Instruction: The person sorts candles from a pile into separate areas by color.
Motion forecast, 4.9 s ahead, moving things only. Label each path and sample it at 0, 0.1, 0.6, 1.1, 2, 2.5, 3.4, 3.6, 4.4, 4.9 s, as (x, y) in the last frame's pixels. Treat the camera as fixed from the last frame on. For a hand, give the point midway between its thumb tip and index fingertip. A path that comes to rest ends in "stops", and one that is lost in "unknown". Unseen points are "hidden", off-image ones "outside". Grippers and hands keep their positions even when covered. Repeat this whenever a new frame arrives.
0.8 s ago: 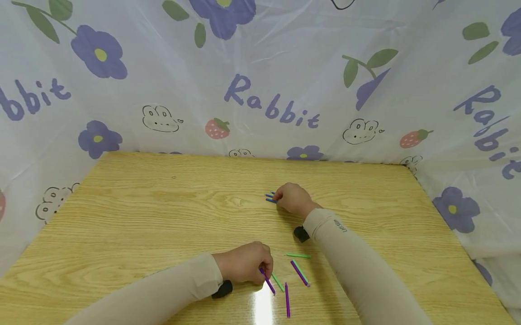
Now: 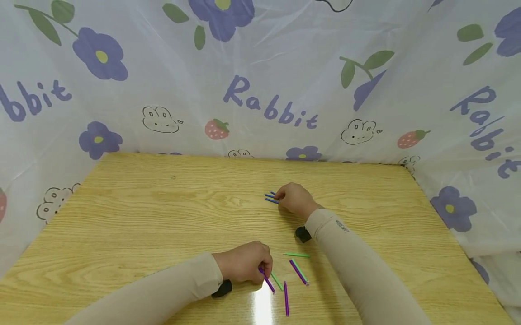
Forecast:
purple candle: (268, 280) (267, 280) (268, 280) (268, 280) (269, 278) (268, 278) (267, 277) (267, 277) (264, 272) (262, 269)
left hand: (257, 276) (257, 276) (256, 275) (257, 275) (255, 274) (256, 274) (256, 274) (256, 274) (251, 268) (250, 266)
right hand: (270, 200) (271, 199) (276, 199) (280, 205) (279, 227) (281, 234) (281, 252) (281, 259) (283, 274) (281, 283)

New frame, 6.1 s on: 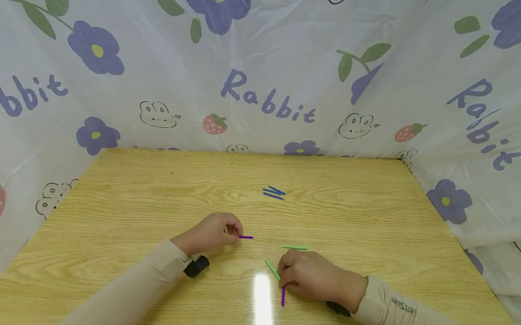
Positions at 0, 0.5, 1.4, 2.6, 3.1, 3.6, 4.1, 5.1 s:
purple candle: (244, 237) (232, 226) (218, 214) (207, 213) stops
purple candle: (283, 294) (281, 294) (281, 294) (280, 292) (280, 291) (279, 291) (279, 291) (266, 256)
left hand: (233, 236) (222, 226) (208, 218) (200, 217) stops
right hand: (274, 283) (275, 284) (278, 285) (278, 286) (278, 286) (278, 286) (278, 286) (265, 257)

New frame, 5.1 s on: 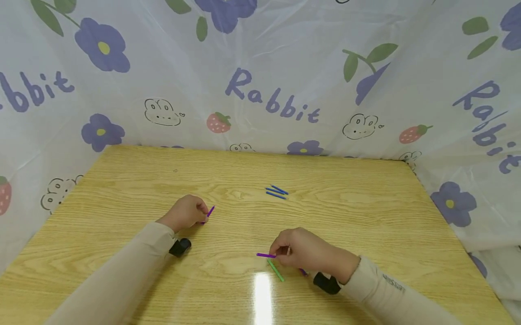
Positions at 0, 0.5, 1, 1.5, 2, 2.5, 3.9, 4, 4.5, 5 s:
purple candle: (268, 255) (259, 234) (248, 221) (241, 215) (235, 212) (232, 212) (225, 209) stops
right hand: (267, 256) (258, 235) (247, 224) (239, 218) (234, 216) (230, 217) (223, 212) stops

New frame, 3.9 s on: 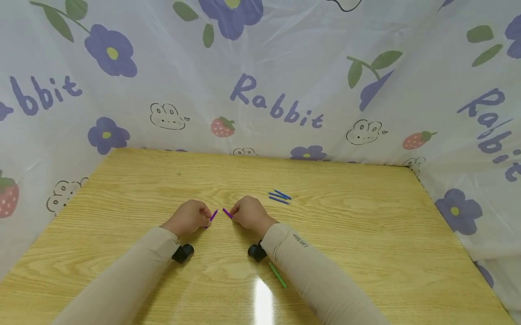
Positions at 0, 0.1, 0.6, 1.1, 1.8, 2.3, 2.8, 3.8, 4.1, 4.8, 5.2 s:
left hand: (204, 220) (205, 220) (205, 220) (205, 220) (205, 220) (202, 217) (204, 211) (218, 212) (227, 220) (243, 238) (250, 246)
right hand: (226, 216) (226, 216) (226, 215) (226, 217) (226, 214) (233, 211) (240, 212) (264, 229) (269, 235) (279, 246) (284, 253)

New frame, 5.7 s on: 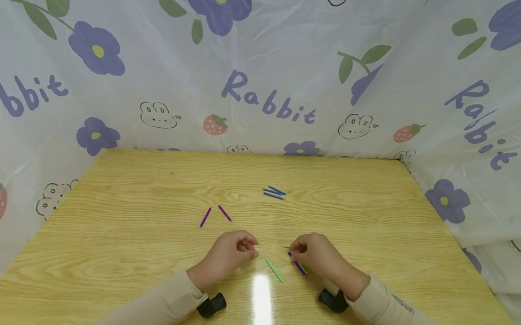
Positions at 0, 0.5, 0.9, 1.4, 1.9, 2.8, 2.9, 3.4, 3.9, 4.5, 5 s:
purple candle: (297, 264) (297, 264) (293, 260) (293, 260) (292, 260) (289, 265) (289, 265) (290, 260) (290, 250) (283, 231) (274, 220)
left hand: (251, 248) (254, 254) (257, 256) (260, 256) (263, 258) (260, 260) (260, 261) (260, 263) stops
right hand: (283, 254) (286, 260) (288, 265) (288, 265) (288, 265) (286, 268) (286, 268) (287, 263) (287, 253) (281, 234) (271, 222)

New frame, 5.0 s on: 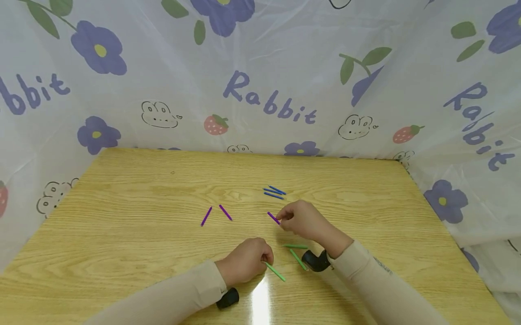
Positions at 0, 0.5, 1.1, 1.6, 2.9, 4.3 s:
purple candle: (275, 219) (264, 207) (255, 199) (244, 197) (235, 199) (230, 209)
right hand: (272, 221) (261, 210) (251, 201) (240, 199) (232, 202) (226, 209)

